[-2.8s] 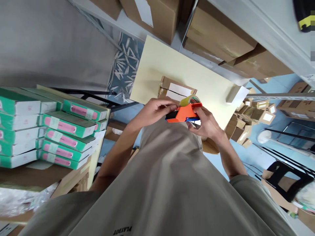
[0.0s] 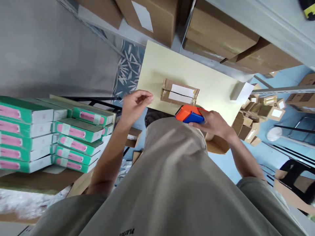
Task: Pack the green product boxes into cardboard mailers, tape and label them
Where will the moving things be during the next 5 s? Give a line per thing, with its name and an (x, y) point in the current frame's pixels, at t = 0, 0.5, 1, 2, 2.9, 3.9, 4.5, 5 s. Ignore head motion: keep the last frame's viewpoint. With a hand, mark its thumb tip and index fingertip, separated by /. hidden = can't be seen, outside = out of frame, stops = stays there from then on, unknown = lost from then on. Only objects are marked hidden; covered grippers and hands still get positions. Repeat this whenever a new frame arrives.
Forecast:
orange and blue tape dispenser: (190, 115) (184, 94) (184, 95) (206, 103) hidden (216, 103) (213, 102) (201, 125)
brown cardboard mailer box: (180, 94) (180, 94) (173, 87) (187, 95) (185, 96) (184, 84) stops
left hand: (154, 96)/(150, 97) (160, 85)/(156, 86) (169, 79)/(168, 75) (170, 78)/(171, 82) (170, 80)/(169, 78) (163, 94)/(162, 94) (171, 108)/(166, 104) (189, 123)/(186, 117)
right hand: (187, 123)/(198, 120) (179, 97)/(193, 101) (179, 97)/(189, 100) (198, 105)/(207, 106) unknown

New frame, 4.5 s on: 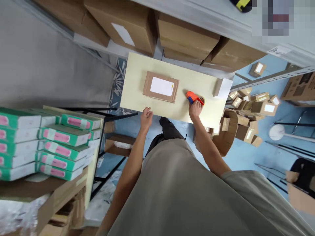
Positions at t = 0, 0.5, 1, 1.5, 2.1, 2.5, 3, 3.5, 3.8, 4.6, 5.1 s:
orange and blue tape dispenser: (194, 98) (182, 121) (188, 112) (187, 112) (194, 140) (193, 148) (195, 120) (191, 105) (191, 104) (200, 100) (182, 92)
brown cardboard mailer box: (161, 87) (161, 87) (161, 87) (161, 87) (161, 87) (161, 87) (161, 87) (161, 87) (159, 82) (158, 79) (156, 82)
left hand: (154, 109)/(150, 105) (169, 120)/(168, 115) (179, 115)/(178, 115) (178, 116)/(177, 114) (181, 146)/(183, 138) (179, 142)/(177, 142) (163, 115)/(163, 116) (163, 98)/(161, 99) (162, 95)/(156, 92) (161, 89)/(154, 86) (155, 93)/(151, 86)
right hand: (193, 103)/(196, 101) (184, 124)/(186, 121) (188, 123)/(189, 120) (188, 124)/(190, 121) (197, 142)/(195, 136) (194, 147)/(192, 140) (197, 125)/(199, 120) (192, 110)/(193, 108) (191, 110)/(192, 107) (196, 106)/(197, 106) (179, 98)/(179, 93)

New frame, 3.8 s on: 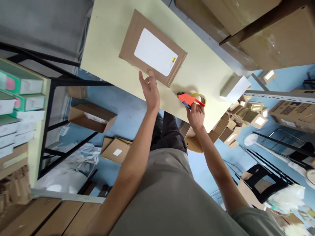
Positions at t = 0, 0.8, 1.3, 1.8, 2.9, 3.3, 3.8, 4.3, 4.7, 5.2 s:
orange and blue tape dispenser: (191, 100) (197, 99) (176, 78) (151, 94) (173, 97) (184, 100) (181, 75) (188, 73) outside hidden
brown cardboard mailer box: (154, 50) (153, 43) (150, 49) (150, 68) (143, 75) (143, 76) (140, 76) (145, 70) (143, 79) (143, 79)
left hand: (155, 74)/(146, 66) (155, 63)/(145, 53) (144, 66)/(139, 51) (172, 68)/(166, 45) (169, 87)/(173, 71) (169, 90)/(171, 82) (164, 93)/(168, 85) (178, 78)/(178, 78) unknown
right hand: (188, 106)/(190, 103) (195, 104)/(196, 103) (177, 86)/(179, 79) (159, 102)/(155, 99) (181, 101)/(177, 96) (189, 104)/(185, 98) (184, 77)/(185, 76) (191, 72)/(193, 75) outside unknown

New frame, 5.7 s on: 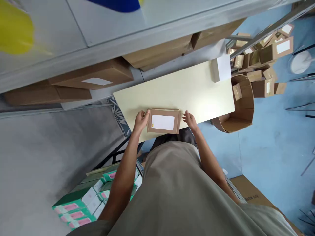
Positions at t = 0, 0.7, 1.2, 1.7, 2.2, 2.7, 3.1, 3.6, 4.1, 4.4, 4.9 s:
brown cardboard mailer box: (164, 121) (178, 104) (178, 104) (179, 116) (179, 109) (179, 106) (188, 101) (193, 99) (195, 98) (192, 98) (192, 98)
white shipping label: hidden hidden hidden hidden hidden hidden hidden (222, 63) (222, 63) (226, 63) (219, 48)
left hand: (150, 109)/(147, 114) (166, 106)/(162, 103) (164, 106)/(165, 106) (166, 123)/(165, 118) (166, 112)/(164, 109) (177, 118)/(168, 112) (177, 102)/(176, 105) (209, 86)/(205, 82) (220, 82)/(219, 78) (222, 75)/(220, 67) (220, 72)/(216, 61)
right hand: (186, 108)/(181, 113) (193, 100)/(193, 99) (194, 101)/(193, 107) (192, 124)/(190, 117) (193, 107)/(193, 109) (193, 113)/(192, 97) (203, 89)/(199, 94) (216, 78)/(214, 71) (223, 69)/(220, 72) (232, 55)/(230, 62) (223, 32)/(221, 36)

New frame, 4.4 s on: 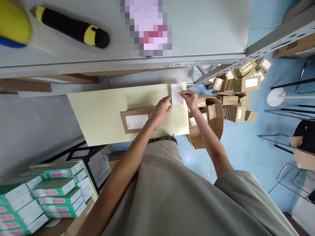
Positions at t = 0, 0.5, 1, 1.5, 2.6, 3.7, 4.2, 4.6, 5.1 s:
white shipping label: (177, 94) (178, 77) (177, 75) (188, 73) (123, 139) (67, 161) (83, 151) (100, 148) (107, 138)
label backing paper: hidden hidden hidden hidden hidden (53, 166) (74, 133) hidden hidden
left hand: (170, 105)/(172, 96) (175, 100)/(174, 88) (177, 99)/(175, 88) (184, 102)/(175, 88) (100, 165)/(106, 162) (55, 173)/(65, 168) (62, 134)/(63, 134) (52, 120)/(49, 123) (92, 148)/(96, 145)
right hand: (178, 90)/(180, 94) (176, 67)/(177, 68) (175, 62)/(176, 64) (198, 59)/(196, 63) (128, 132)/(135, 124) (52, 174)/(67, 166) (68, 166)/(86, 164) (85, 162)/(99, 160) (101, 154)/(103, 151)

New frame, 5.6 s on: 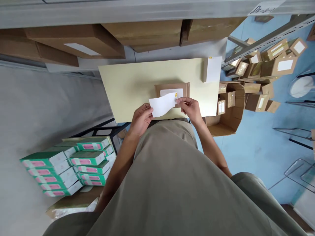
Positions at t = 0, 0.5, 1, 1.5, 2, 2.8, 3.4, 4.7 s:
brown cardboard mailer box: (173, 93) (173, 93) (173, 93) (173, 93) (173, 93) (171, 97) (169, 98) (190, 96)
white shipping label: (163, 105) (161, 107) (172, 98) (172, 97) (172, 96) (174, 96) (171, 97) (185, 95)
left hand: (153, 107)/(151, 110) (156, 104)/(153, 108) (162, 99)/(160, 102) (162, 96)/(161, 98) (161, 96)/(161, 98) (160, 97)/(160, 97) (160, 97)/(159, 99) (186, 110)/(183, 110)
right hand: (176, 99)/(177, 103) (170, 114)/(172, 116) (181, 94)/(185, 100) (182, 94)/(183, 98) (182, 95)/(182, 97) (156, 108)/(161, 93) (172, 105)/(181, 95) (202, 97)/(202, 88)

